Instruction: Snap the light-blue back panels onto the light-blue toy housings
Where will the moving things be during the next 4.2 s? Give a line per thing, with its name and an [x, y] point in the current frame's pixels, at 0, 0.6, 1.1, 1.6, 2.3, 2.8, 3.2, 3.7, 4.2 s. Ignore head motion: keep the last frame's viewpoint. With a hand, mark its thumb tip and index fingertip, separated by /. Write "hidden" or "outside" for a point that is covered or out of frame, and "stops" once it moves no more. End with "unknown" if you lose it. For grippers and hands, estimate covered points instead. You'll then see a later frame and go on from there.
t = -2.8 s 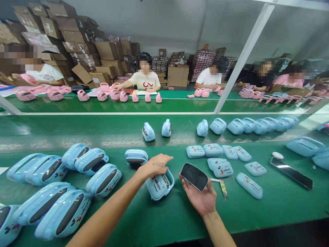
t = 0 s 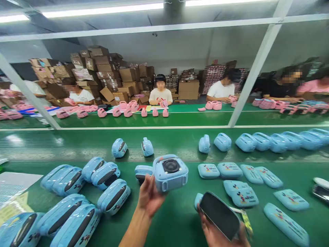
light-blue toy housing: [170, 173] [165, 209] [160, 214] [161, 214] [165, 212] [162, 215] [165, 200] [172, 204] [175, 203]
light-blue Mickey back panel: [219, 215] [176, 210] [173, 213] [173, 214] [177, 213] [173, 215] [167, 202] [172, 214] [174, 213]
left hand: [149, 172]/[161, 166] [161, 193]/[163, 185] [167, 209]/[163, 191] [169, 209]/[164, 192] [173, 209]/[167, 191] [171, 207]/[166, 193] [162, 200]/[160, 186] [169, 209]/[169, 189] [171, 203]/[171, 188]
right hand: [244, 220]/[213, 206] outside/[175, 194] outside/[167, 196] outside/[166, 195] [171, 246]/[170, 194] outside/[166, 196] [180, 206]/[184, 181] [177, 220]/[182, 189] [180, 216]/[184, 187]

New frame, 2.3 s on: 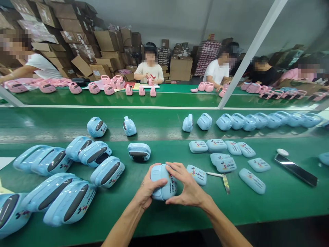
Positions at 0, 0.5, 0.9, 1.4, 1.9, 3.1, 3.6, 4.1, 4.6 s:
light-blue toy housing: [162, 182] [159, 184] [161, 172] [167, 175] [170, 174] [164, 175] [146, 127] [143, 126] [143, 126]
light-blue toy housing: [188, 123] [188, 123] [188, 123] [188, 123] [188, 123] [188, 123] [188, 123] [169, 126] [159, 169]
light-blue Mickey back panel: [171, 182] [167, 184] [160, 175] [166, 184] [167, 182] [164, 182] [150, 131] hidden hidden
left hand: [167, 180]/[160, 166] [165, 178]/[159, 167] [156, 173]/[153, 162] [163, 180]/[162, 164] [164, 175]/[163, 164] [149, 163]/[156, 159] [156, 168]/[158, 169] [157, 168]/[158, 168] [143, 163]/[155, 162]
right hand: [166, 208]/[164, 167] [161, 213]/[160, 170] [174, 176]/[176, 156] [170, 188]/[174, 163] [172, 185]/[176, 162] [171, 168]/[169, 166] [151, 125]/[153, 123] [172, 123]/[171, 122] [189, 153]/[185, 140]

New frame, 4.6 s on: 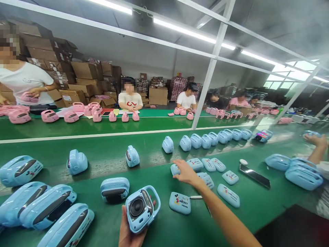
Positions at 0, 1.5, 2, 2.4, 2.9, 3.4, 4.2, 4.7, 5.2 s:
light-blue toy housing: [141, 209] [137, 225] [138, 225] [136, 227] [141, 209] [145, 220] [148, 195] [127, 158] [127, 158]
light-blue toy housing: [168, 145] [168, 145] [168, 145] [168, 145] [168, 145] [168, 145] [168, 145] [147, 149] [154, 165]
light-blue Mickey back panel: [176, 169] [148, 220] [148, 222] [149, 222] [142, 211] [148, 228] [153, 199] [133, 161] hidden
left hand: [122, 205]/[137, 200] [142, 217]/[137, 201] [141, 216]/[139, 199] [144, 216]/[139, 203] [141, 216]/[131, 198] [146, 239]/[143, 204] [139, 219]/[132, 202] [138, 222]/[141, 216] [139, 212]/[138, 203]
right hand: [173, 180]/[168, 167] outside/[141, 201] outside/[140, 205] outside/[139, 209] [156, 208]/[156, 190] [154, 210]/[150, 198] [155, 176]/[156, 182] [140, 150]/[142, 147] [156, 157]/[156, 157]

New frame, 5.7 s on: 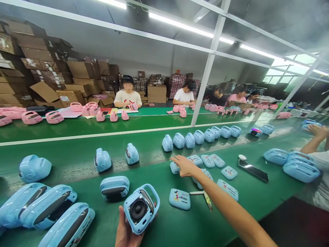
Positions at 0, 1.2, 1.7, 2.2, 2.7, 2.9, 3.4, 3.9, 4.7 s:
light-blue toy housing: [141, 208] [135, 212] [132, 221] [135, 221] [139, 219] [138, 223] [132, 234] [135, 216] [143, 217]
light-blue Mickey back panel: [175, 167] [165, 180] [144, 214] [140, 221] [137, 219] [140, 223] [141, 230] [135, 217] [144, 227]
left hand: [121, 209]/[133, 200] [130, 207]/[127, 197] [135, 213]/[131, 197] [132, 211]/[136, 201] [132, 210]/[139, 201] [136, 212]/[138, 203] [138, 219]/[136, 206] [134, 211]/[131, 200] [150, 229]/[143, 203]
right hand: [179, 174]/[169, 161] [167, 183]/[160, 170] [138, 225]/[141, 197] outside/[136, 202] [149, 236]/[145, 194] outside/[134, 210] outside/[135, 217] [145, 224]/[150, 185] [155, 195]/[148, 202]

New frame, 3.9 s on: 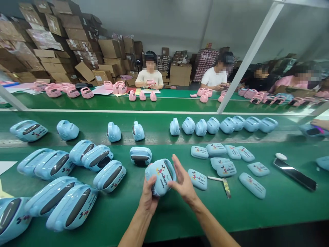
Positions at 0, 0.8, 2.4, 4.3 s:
light-blue toy housing: [160, 177] [165, 180] [161, 186] [295, 191]
light-blue toy housing: [174, 127] [174, 127] [174, 127] [165, 146]
light-blue Mickey back panel: [159, 178] [165, 188] [163, 193] [286, 191]
left hand: [157, 174]/[153, 166] [167, 190]/[162, 170] [163, 196]/[160, 175] unknown
right hand: [166, 186]/[170, 158] [175, 167]/[167, 171] [169, 178]/[165, 176] [164, 143]/[162, 138]

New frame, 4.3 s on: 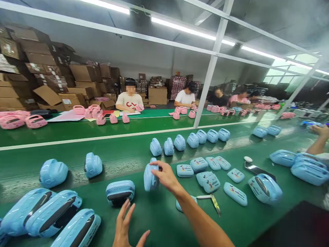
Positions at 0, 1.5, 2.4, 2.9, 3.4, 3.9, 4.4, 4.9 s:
light-blue toy housing: [151, 176] [139, 227] [139, 238] [144, 234] [147, 235] [151, 235] outside outside
light-blue Mickey back panel: [185, 170] [184, 175] [151, 228] [144, 229] [138, 237] [150, 233] [155, 236] [155, 236]
right hand: [150, 172]/[147, 166] [189, 181]/[182, 171] outside/[143, 209] outside/[146, 204] [165, 229]/[158, 195] outside/[147, 214] outside/[146, 222] outside/[142, 222]

